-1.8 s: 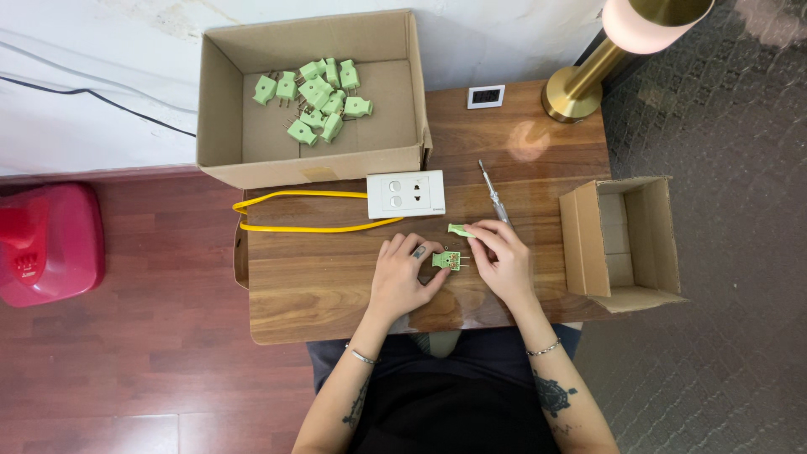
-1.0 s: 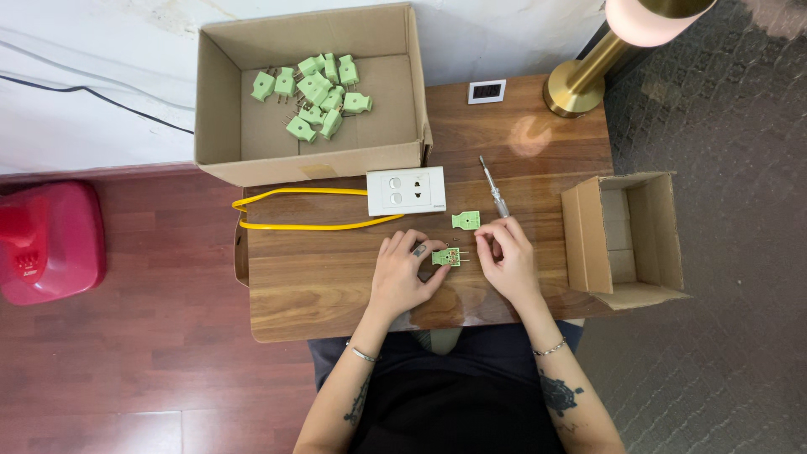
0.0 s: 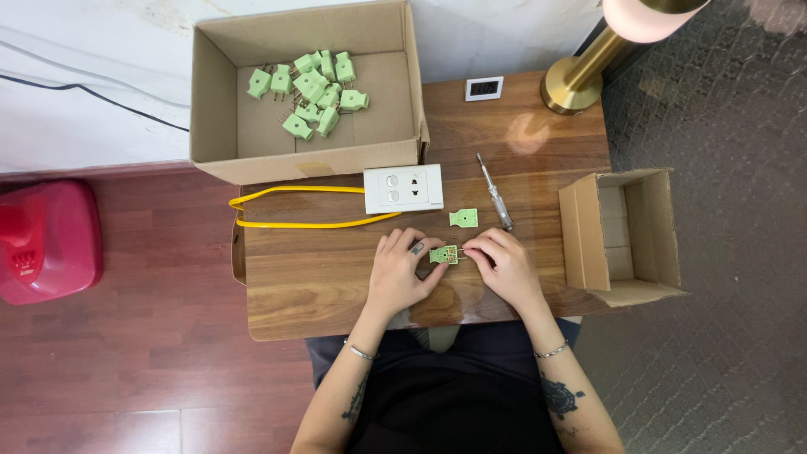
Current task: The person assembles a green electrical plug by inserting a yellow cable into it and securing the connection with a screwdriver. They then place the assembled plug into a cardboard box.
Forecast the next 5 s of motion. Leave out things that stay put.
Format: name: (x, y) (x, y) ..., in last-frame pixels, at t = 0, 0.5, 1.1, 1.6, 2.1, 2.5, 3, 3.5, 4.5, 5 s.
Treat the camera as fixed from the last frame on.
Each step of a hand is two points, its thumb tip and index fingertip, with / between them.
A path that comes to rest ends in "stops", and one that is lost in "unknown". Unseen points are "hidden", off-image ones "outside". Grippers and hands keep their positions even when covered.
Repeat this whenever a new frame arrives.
brass plug pin: (458, 250) (464, 233) stops
brass plug pin: (456, 259) (456, 259) (456, 259) (455, 259) (459, 251) (463, 238) stops
yellow cable: (288, 226) (288, 226) (288, 226) (288, 226) (288, 226) (288, 226) (288, 226) (288, 226) (292, 246) (292, 258)
left hand: (440, 265)/(439, 246) (440, 265)/(439, 246) (440, 266)/(439, 247) (441, 265)/(438, 246) (441, 266)/(438, 246) (440, 266)/(439, 246) (441, 265)/(440, 246) (418, 246)/(419, 235) (403, 257)/(405, 254) (418, 264)/(424, 261)
right hand: (462, 247)/(462, 248) (474, 235)/(472, 235) (471, 238)/(468, 235) (458, 255)/(460, 255) (464, 251)/(462, 250) (470, 241)/(469, 242) (456, 253)/(454, 247) (451, 259)/(450, 244) stops

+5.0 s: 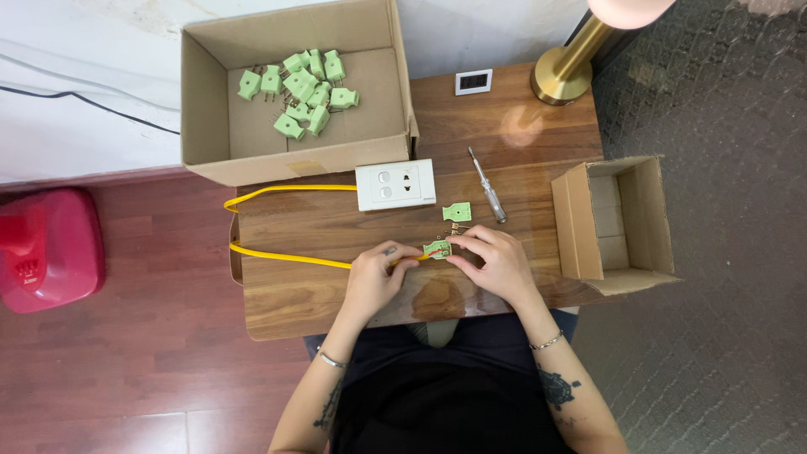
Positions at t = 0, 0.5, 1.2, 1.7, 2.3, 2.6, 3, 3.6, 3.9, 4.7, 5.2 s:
brass plug pin: (455, 232) (455, 232) (455, 232) (455, 232) (455, 232) (456, 232) (457, 234) (450, 251) stops
right hand: (444, 255)/(444, 241) (446, 255)/(445, 240) (446, 254)/(444, 240) (447, 255)/(445, 240) (450, 250)/(448, 239) (462, 237)/(460, 234) (463, 236)/(462, 236) (453, 248)/(452, 250) (456, 250)/(449, 253) (465, 230)/(462, 228) (468, 226)/(466, 227)

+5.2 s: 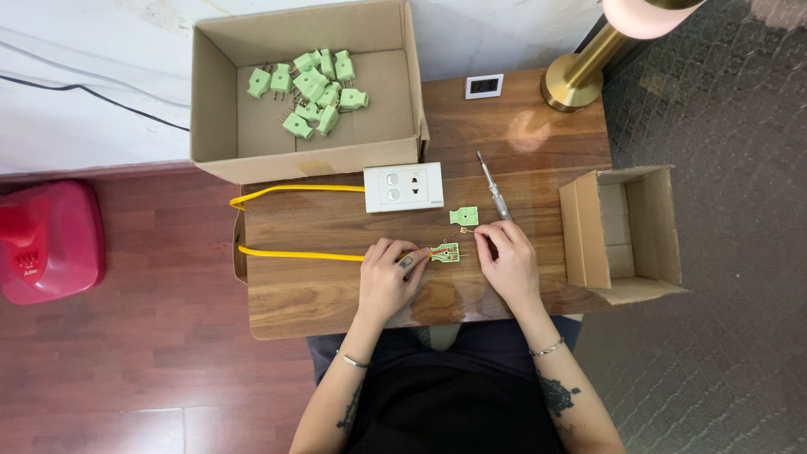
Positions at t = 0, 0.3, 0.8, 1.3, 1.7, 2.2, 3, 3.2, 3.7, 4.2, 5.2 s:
green plug cover: (465, 216) (465, 216) (465, 216) (465, 216) (465, 216) (465, 216) (463, 215) (461, 216) (465, 223) (466, 224) (449, 253)
brass plug pin: (467, 230) (459, 245) (459, 247) (457, 249) (455, 248) (455, 248) (459, 247) (459, 247) (459, 247) (459, 247) hidden
right hand: (476, 232)/(474, 233) (465, 243)/(465, 243) (463, 247)/(462, 245) (453, 252)/(454, 249) (451, 253)/(453, 247) (452, 253)/(453, 247) (469, 232)/(461, 217) (466, 226)/(459, 211) (473, 220)/(468, 212) (463, 232)/(468, 210) (447, 261)/(446, 239)

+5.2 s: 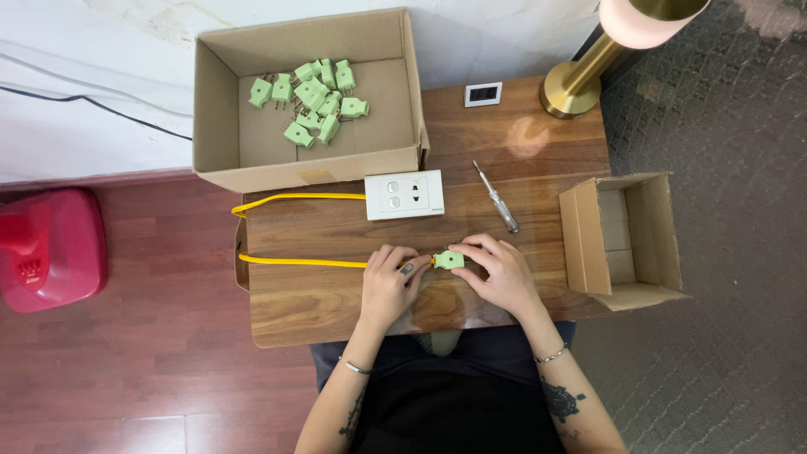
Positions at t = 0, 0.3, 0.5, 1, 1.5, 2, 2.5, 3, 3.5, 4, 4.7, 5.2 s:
left hand: (422, 261)/(425, 259) (423, 261)/(425, 259) (423, 262)/(425, 259) (425, 264)/(428, 257) (446, 270)/(443, 257) (447, 271)/(447, 264) (444, 269)/(441, 274) (446, 272)/(445, 272) (438, 249)/(440, 247) (436, 248)/(435, 246) (425, 247)/(429, 243) (438, 232)/(437, 229)
right hand: (448, 268)/(447, 246) (447, 268)/(445, 247) (446, 268)/(445, 248) (448, 269)/(446, 250) (450, 271)/(448, 256) (457, 266)/(456, 260) (454, 272)/(461, 265) (454, 272)/(454, 255) stops

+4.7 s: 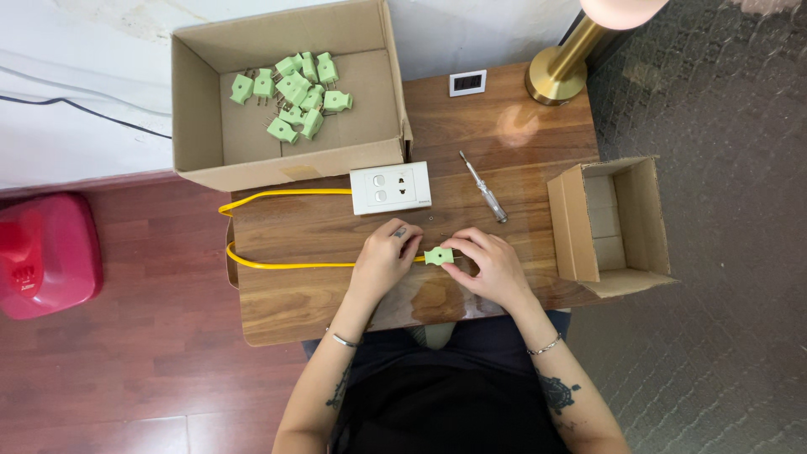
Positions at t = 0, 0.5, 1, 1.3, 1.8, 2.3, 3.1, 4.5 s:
left hand: (412, 239)/(417, 235) (425, 223)/(424, 221) (419, 237)/(418, 234) (417, 235)/(418, 231) (412, 235)/(412, 229) (429, 260)/(430, 254) stops

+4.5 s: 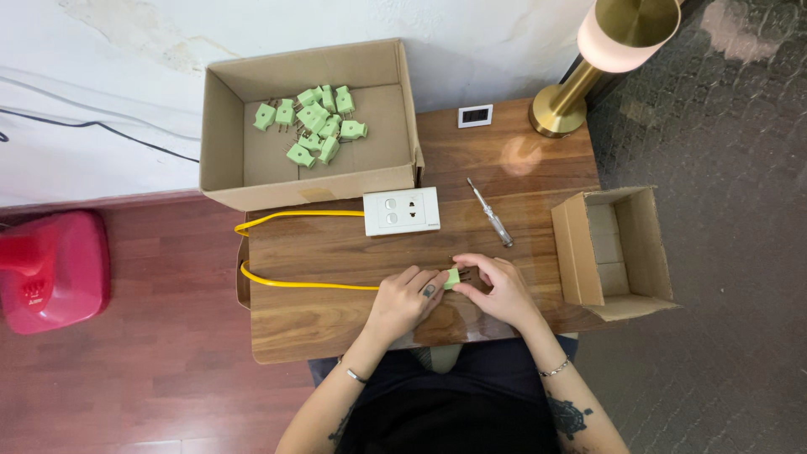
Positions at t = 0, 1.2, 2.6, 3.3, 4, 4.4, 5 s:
green plug base: (451, 277) (445, 250) (441, 246) stops
green plug cover: (451, 277) (445, 250) (441, 245) stops
clear-handled screwdriver: (490, 213) (490, 213) (491, 215) (482, 268) (470, 262) stops
left hand: (436, 285)/(441, 277) (434, 260)/(438, 251) (433, 254)/(437, 247) (432, 255)/(434, 247) stops
right hand: (452, 287)/(453, 258) (461, 250)/(458, 254) (490, 232)/(501, 227) (488, 277)/(488, 267) (472, 273)/(474, 271) (468, 265)/(478, 258) (472, 265)/(470, 252)

